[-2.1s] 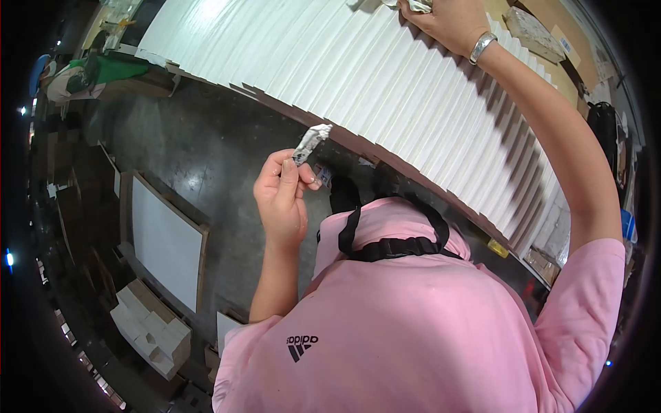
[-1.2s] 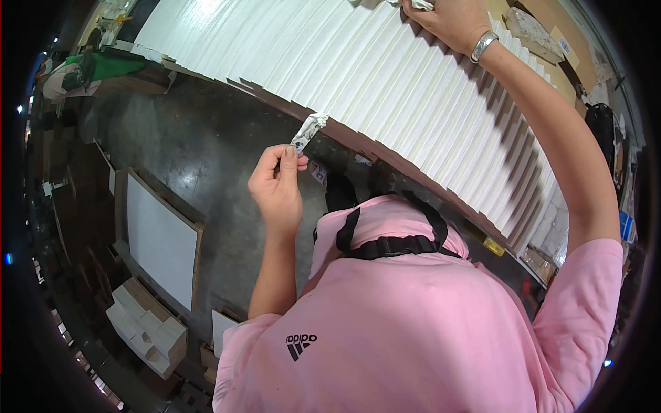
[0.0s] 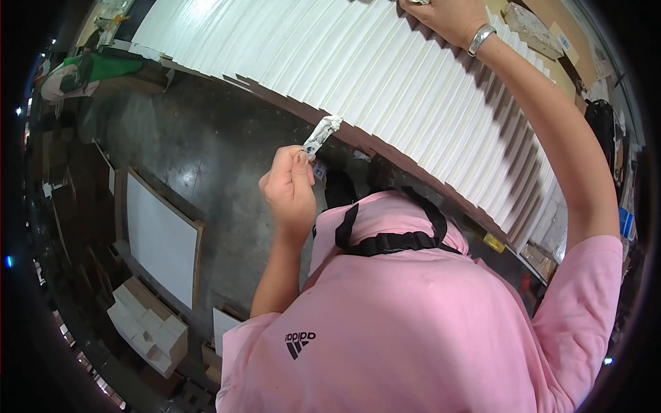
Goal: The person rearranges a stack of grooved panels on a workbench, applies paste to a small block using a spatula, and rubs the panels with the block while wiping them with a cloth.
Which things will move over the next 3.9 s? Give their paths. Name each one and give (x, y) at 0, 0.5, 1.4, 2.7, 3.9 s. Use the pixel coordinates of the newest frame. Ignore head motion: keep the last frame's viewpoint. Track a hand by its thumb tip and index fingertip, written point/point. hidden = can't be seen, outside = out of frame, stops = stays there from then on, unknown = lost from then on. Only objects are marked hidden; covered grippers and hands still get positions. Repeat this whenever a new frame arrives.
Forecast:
small metal spatula with white paste: (321, 136) (314, 133) (334, 143) (303, 254) (393, 181)
crumpled white cloth: (417, 1) outside outside (555, 147) (548, 126)
left hand: (299, 149)/(310, 156) (297, 149)/(308, 154) (314, 163)/(321, 166) (302, 270)/(308, 266) (386, 198)/(392, 201)
right hand: outside outside outside (552, 155)/(555, 149) (546, 132)/(557, 130)

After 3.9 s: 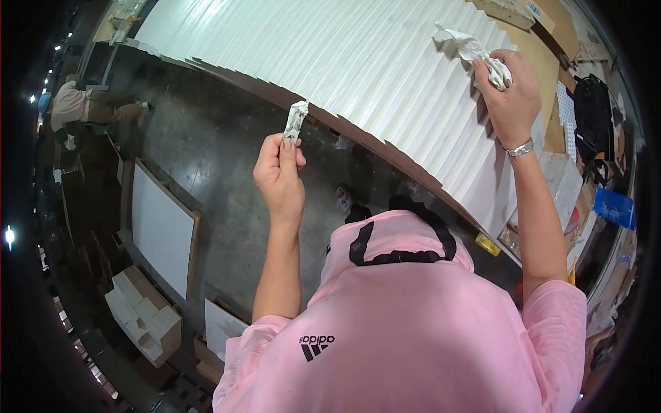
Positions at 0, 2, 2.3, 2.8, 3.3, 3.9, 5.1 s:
small metal spatula with white paste: (295, 122) (304, 127) (308, 127) (307, 126) (300, 125) (335, 138) (372, 160)
left hand: (287, 137)/(299, 142) (295, 141)/(305, 145) (295, 141)/(305, 146) (295, 141)/(305, 146) (290, 143)/(299, 146) (322, 152)/(328, 154) (354, 171)/(359, 174)

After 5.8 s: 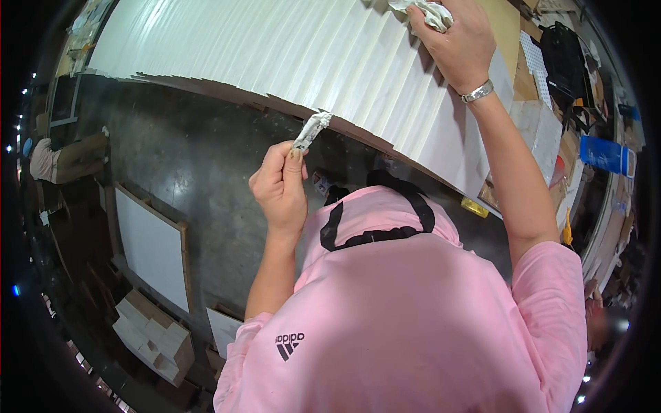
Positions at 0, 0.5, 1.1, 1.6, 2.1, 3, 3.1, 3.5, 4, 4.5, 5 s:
small metal spatula with white paste: (311, 131) (336, 142) (355, 151) (200, 166) (152, 202) (102, 178) (96, 157) (97, 79) hidden hidden hidden
crumpled white cloth: (426, 11) (429, 14) (435, 19) (301, 125) (263, 67) outside outside outside outside (83, 44) (157, 52)
left hand: (296, 146)/(304, 147) (318, 154)/(323, 156) (334, 163)/(337, 163) (201, 184)/(208, 177) (156, 216)/(166, 211) (105, 188)/(108, 180) (99, 166)/(101, 160) (95, 89)/(97, 86) (93, 33)/(96, 28) (81, 55)/(76, 42) (153, 65)/(157, 56)
right hand: (417, 15)/(436, 10) (416, 14)/(437, 11) (416, 14)/(436, 11) (316, 137)/(337, 111) (267, 74)/(281, 50) outside outside outside outside (82, 44)/(96, 40) outside

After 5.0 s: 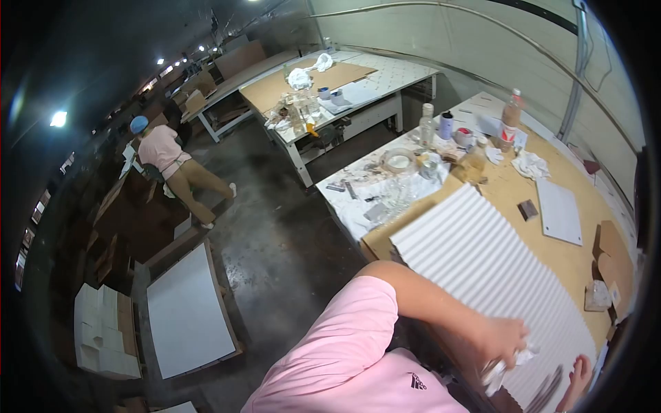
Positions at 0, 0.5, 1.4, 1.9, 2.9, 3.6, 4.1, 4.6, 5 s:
crumpled white cloth: (510, 362) (535, 381) (597, 320) (603, 318) hidden (559, 398) (602, 303) (514, 396) (569, 299)
left hand: (494, 361)/(505, 362) (517, 395)/(532, 389) (587, 325)/(599, 319) (597, 320)/(606, 313) unknown
right hand: (578, 363)/(581, 354) (569, 389)/(580, 382) unknown

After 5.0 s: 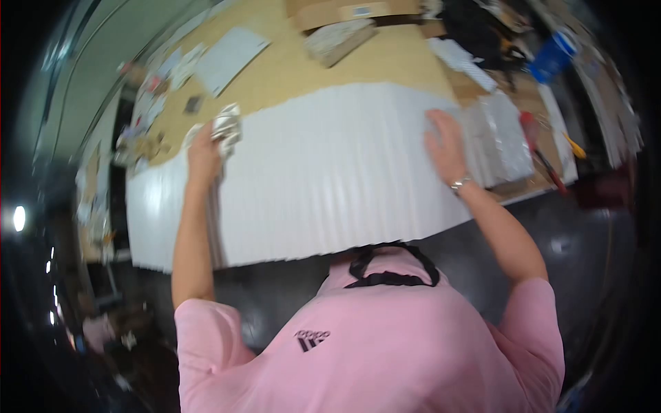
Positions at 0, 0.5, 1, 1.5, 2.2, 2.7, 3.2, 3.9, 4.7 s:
crumpled white cloth: (222, 130) (210, 163) (162, 260) (215, 130) (214, 123) (213, 121) (199, 134) (189, 122) (195, 126)
left hand: (216, 138)/(216, 122) (204, 183)/(208, 164) (153, 279)/(151, 261) (212, 129)/(217, 121) (215, 122)/(215, 115) (216, 117)/(219, 110) (200, 137)/(203, 122) (186, 126)/(188, 114) (200, 119)/(202, 116)
right hand: (428, 136)/(429, 114) (427, 137)/(431, 121) (417, 131)/(418, 108) (358, 129)/(365, 100) (351, 135)/(366, 109) (351, 135)/(365, 108) (357, 129)/(369, 98) stops

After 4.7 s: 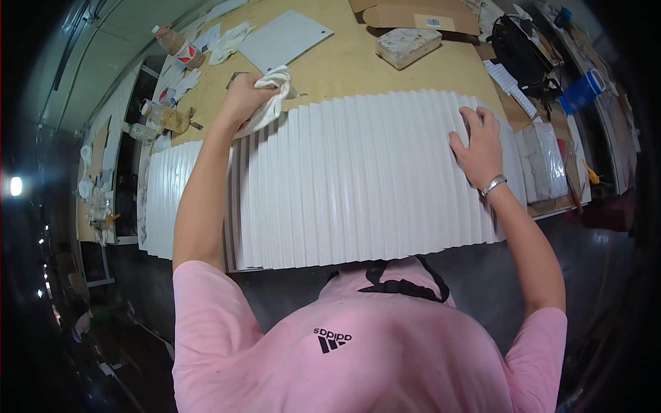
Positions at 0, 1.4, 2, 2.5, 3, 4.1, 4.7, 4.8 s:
crumpled white cloth: (268, 98) (228, 279) (254, 309) (195, 225) (196, 104) (165, 110) (155, 250) (142, 214)
left hand: (278, 91)/(276, 89) (207, 302)/(199, 275) (230, 313)/(218, 287) (183, 239)/(176, 208) (186, 121)/(184, 102) (160, 124)/(159, 112) (152, 262)/(149, 250) (143, 234)/(138, 221)
right hand: (455, 135)/(465, 111) (455, 132)/(462, 107) (455, 133)/(462, 106) (446, 138)/(457, 113) (450, 139)/(461, 114) (453, 140)/(462, 115) (448, 143)/(459, 115) (439, 145)/(458, 117)

